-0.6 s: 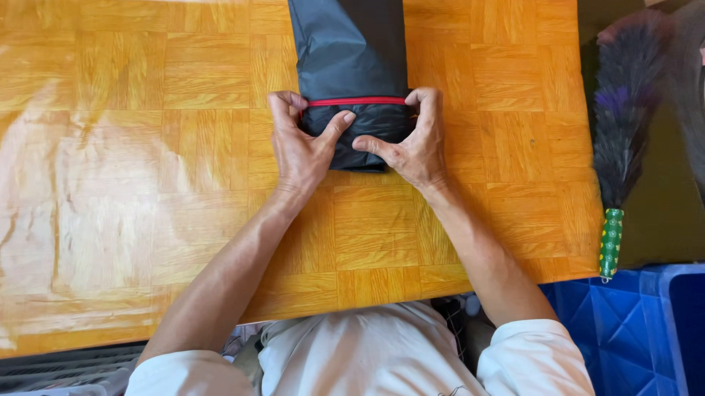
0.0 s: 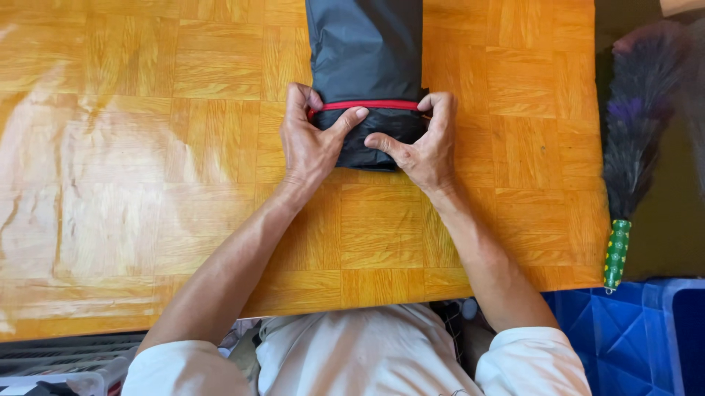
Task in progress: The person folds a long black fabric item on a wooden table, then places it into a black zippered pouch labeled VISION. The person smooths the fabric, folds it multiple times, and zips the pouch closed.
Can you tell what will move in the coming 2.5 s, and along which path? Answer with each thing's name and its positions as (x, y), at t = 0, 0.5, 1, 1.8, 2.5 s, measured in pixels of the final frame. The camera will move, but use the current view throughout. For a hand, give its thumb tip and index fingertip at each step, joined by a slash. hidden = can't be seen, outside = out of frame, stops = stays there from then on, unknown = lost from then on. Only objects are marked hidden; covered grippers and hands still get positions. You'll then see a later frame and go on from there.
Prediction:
black VISION pouch with red zipper: (366, 55) (398, 52) (388, 49) (382, 58) (377, 57)
left hand: (362, 109)/(315, 105) (380, 134)/(338, 105) (385, 146)/(354, 92) (370, 159)/(333, 110) (360, 163)/(331, 110)
right hand: (367, 136)/(422, 108) (399, 147)/(411, 80) (404, 117)/(445, 90) (384, 164)/(420, 119) (374, 161)/(411, 110)

